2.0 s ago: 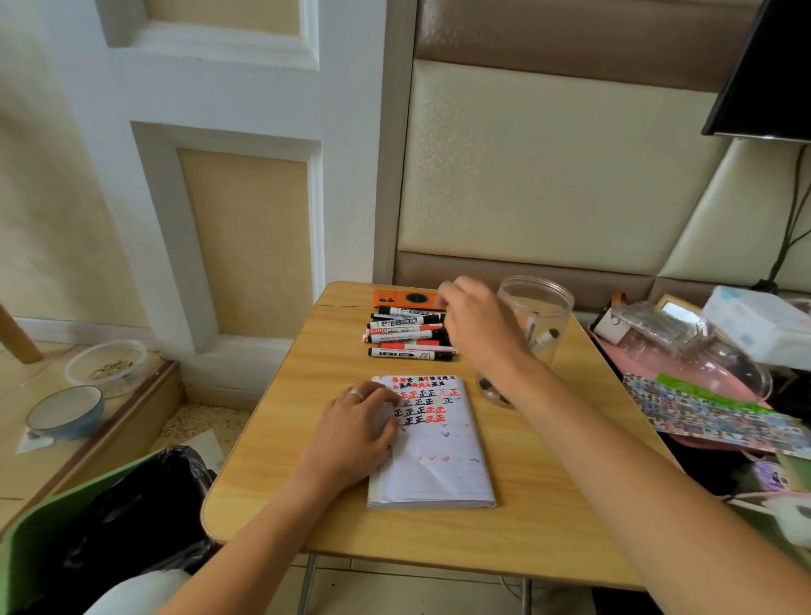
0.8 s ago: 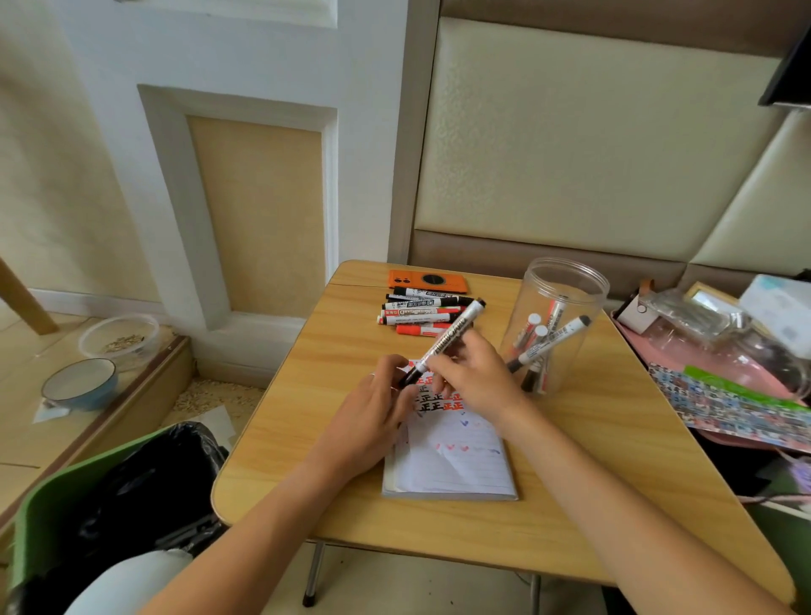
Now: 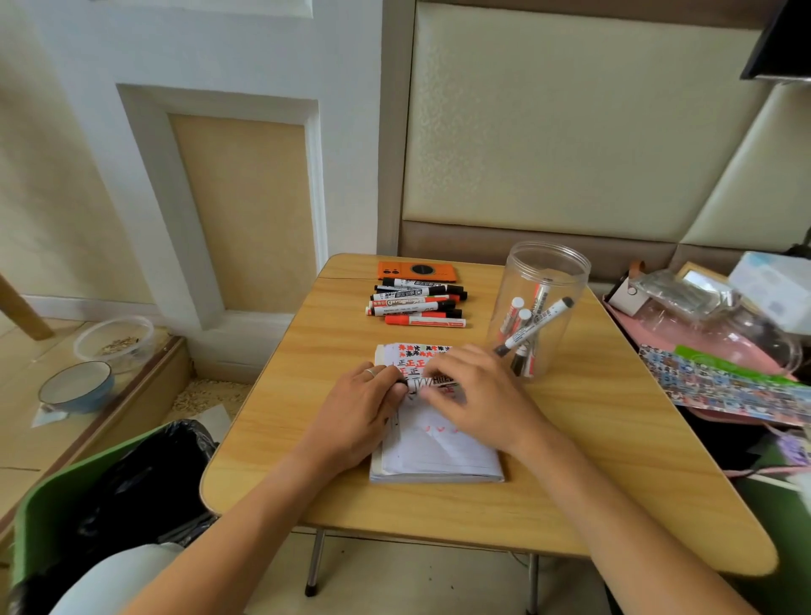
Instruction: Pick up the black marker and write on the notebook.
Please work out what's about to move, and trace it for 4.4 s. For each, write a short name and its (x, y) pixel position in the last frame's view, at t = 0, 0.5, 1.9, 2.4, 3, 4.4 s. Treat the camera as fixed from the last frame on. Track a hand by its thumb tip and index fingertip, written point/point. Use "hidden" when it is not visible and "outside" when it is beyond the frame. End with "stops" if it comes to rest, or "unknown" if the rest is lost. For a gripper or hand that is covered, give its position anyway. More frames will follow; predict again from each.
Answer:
black-capped white marker: (428, 382) (412, 388) (456, 361) (511, 354) (509, 362) (506, 362)
left hand: (404, 379)/(398, 396) (402, 380)/(395, 400) (418, 400)/(417, 367) (416, 412)/(420, 368) (426, 416)/(427, 374) (426, 418)/(432, 375)
right hand: (423, 386)/(428, 379) (401, 398)/(408, 382) (462, 366)/(453, 354) (464, 355)/(462, 351) (458, 372)/(472, 376) (459, 375)/(469, 380)

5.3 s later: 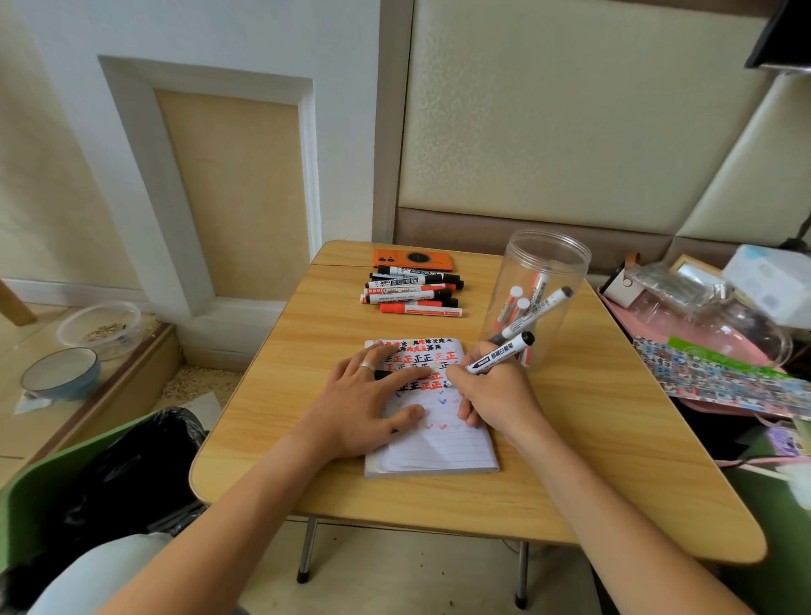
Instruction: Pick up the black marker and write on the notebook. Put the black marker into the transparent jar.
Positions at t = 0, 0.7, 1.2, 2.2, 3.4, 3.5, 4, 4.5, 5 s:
black-capped white marker: (498, 354) (504, 352) (481, 360) (419, 371) (474, 307) (508, 270) (528, 261) (501, 308) (502, 294)
left hand: (420, 406)/(428, 364) (395, 389)/(423, 364) (390, 380)/(408, 340) (412, 383)/(408, 362) (403, 385)/(407, 355) (401, 386)/(411, 365) (399, 390)/(409, 368) (398, 389)/(409, 367) (390, 381)/(405, 367)
right hand: (451, 370)/(461, 372) (451, 357)/(463, 365) (417, 358)/(430, 370) (451, 347)/(440, 366) (496, 291)/(502, 287) (543, 247)/(547, 238) (549, 220)/(543, 217) (504, 261)/(514, 262) (435, 294)/(424, 273)

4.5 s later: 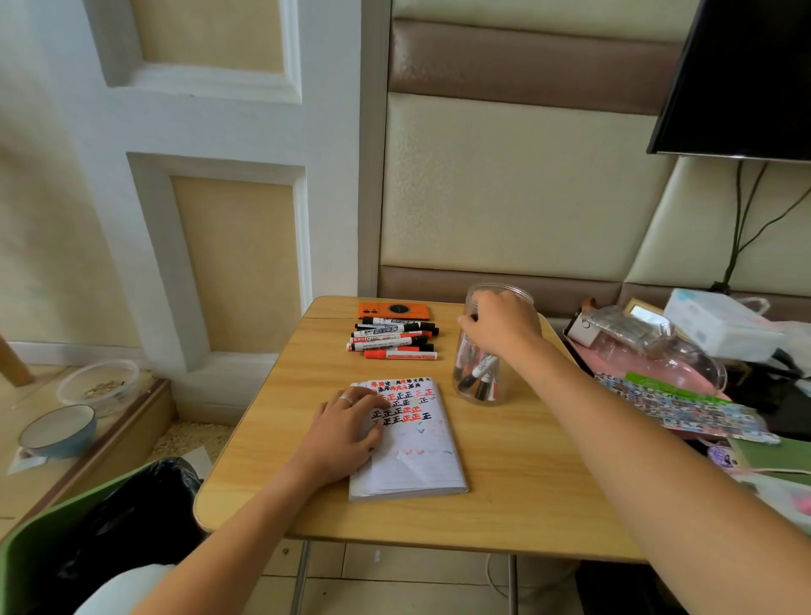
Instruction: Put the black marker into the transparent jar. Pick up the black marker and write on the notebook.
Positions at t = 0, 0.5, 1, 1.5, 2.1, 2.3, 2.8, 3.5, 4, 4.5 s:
black-capped whiteboard marker: (390, 336) (390, 336) (390, 336) (371, 347) (379, 343) (393, 353) (407, 395) hidden hidden (394, 404)
red-capped white marker: (400, 355) (400, 355) (400, 355) (372, 363) (392, 364) stops
white marker with red label and cap: (388, 344) (388, 344) (388, 344) (369, 358) (376, 365) stops
left hand: (380, 424)/(389, 405) (372, 417)/(386, 404) (375, 416)/(387, 401) (375, 417)/(384, 401) (377, 418)/(382, 392) (384, 412)/(386, 391) (379, 405)/(380, 412) (380, 405)/(373, 423) (378, 405)/(371, 424) (381, 407)/(378, 413)
right hand: (465, 309)/(474, 310) (409, 340)/(400, 322) (390, 359)/(390, 319) (384, 372)/(381, 343) (393, 352)/(398, 349) (390, 366)/(392, 367) (428, 376)/(431, 376) (383, 418)/(387, 410) (376, 414)/(386, 410) (401, 404)/(415, 411)

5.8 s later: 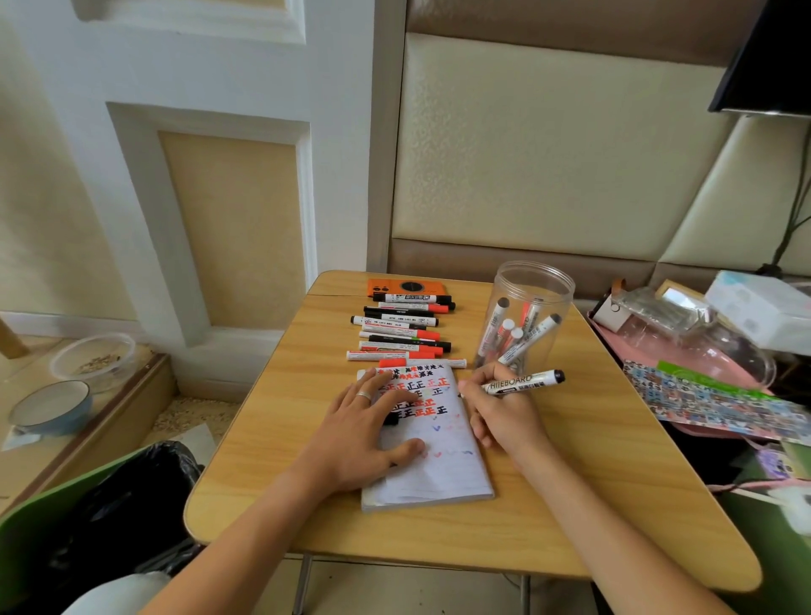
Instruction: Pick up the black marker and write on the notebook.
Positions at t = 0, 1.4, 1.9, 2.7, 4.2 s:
black-capped whiteboard marker: (521, 383) (509, 378) (506, 378) (508, 378) (433, 389)
left hand: (422, 441)/(415, 393) (421, 441)/(414, 393) (420, 441)/(414, 393) (420, 441)/(415, 392) (399, 409)/(397, 403)
right hand: (461, 384)/(472, 391) (458, 387)/(471, 397) (454, 386)/(468, 398) (461, 394)/(473, 401) (426, 370)/(419, 394)

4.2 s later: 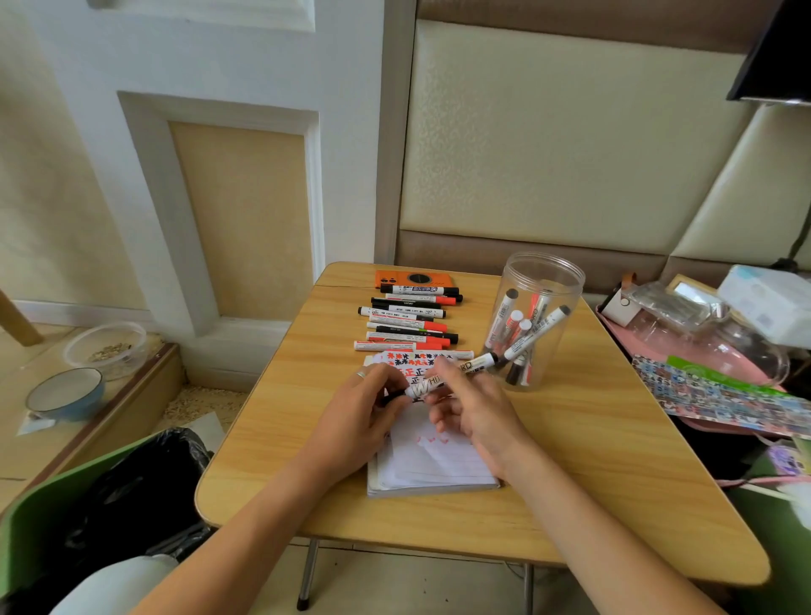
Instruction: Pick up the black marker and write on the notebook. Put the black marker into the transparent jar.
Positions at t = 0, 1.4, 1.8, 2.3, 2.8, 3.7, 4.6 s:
black-capped whiteboard marker: (440, 379) (414, 389) (413, 389) (421, 382) (429, 374) (527, 310) hidden
left hand: (406, 399)/(404, 392) (402, 395)/(392, 392) (398, 398)/(389, 393) (397, 390)/(394, 378) (397, 386)/(393, 398) (401, 408)/(411, 384) (386, 403)/(403, 389)
right hand: (433, 360)/(427, 384) (426, 375)/(434, 387) (429, 374)/(442, 395) (440, 365)/(450, 382) (450, 353)/(457, 365) (537, 252)/(540, 269) (450, 344)/(440, 347)

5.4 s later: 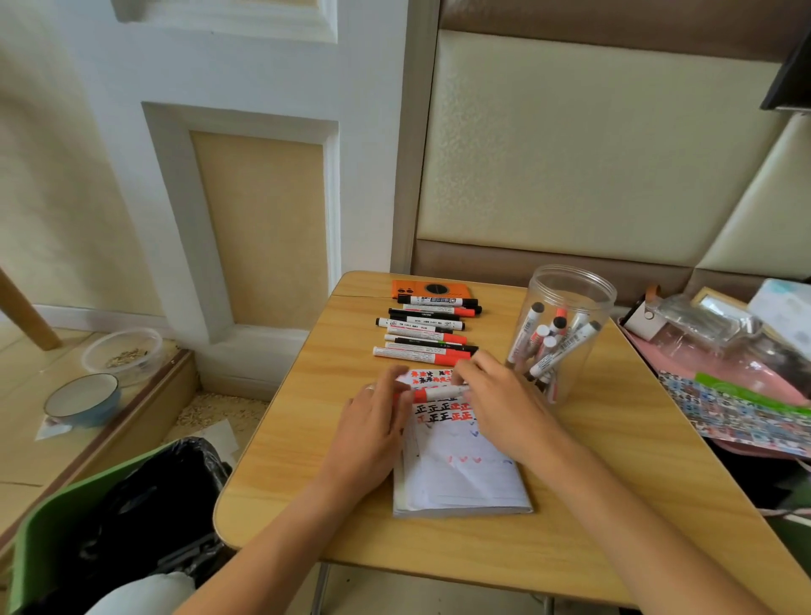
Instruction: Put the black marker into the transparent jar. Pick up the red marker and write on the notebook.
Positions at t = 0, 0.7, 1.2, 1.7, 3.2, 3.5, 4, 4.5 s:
red-capped white marker: (440, 394) (434, 411) (427, 411) (447, 411) (478, 400) stops
left hand: (409, 391)/(414, 376) (427, 400)/(429, 416) (419, 395)/(419, 410) (424, 396)/(424, 407) (425, 437)/(428, 387) stops
right hand: (468, 391)/(456, 379) (434, 420)/(437, 402) (415, 414)/(424, 401) (424, 417)/(452, 413) (438, 404)/(452, 407) (436, 413)/(454, 418) stops

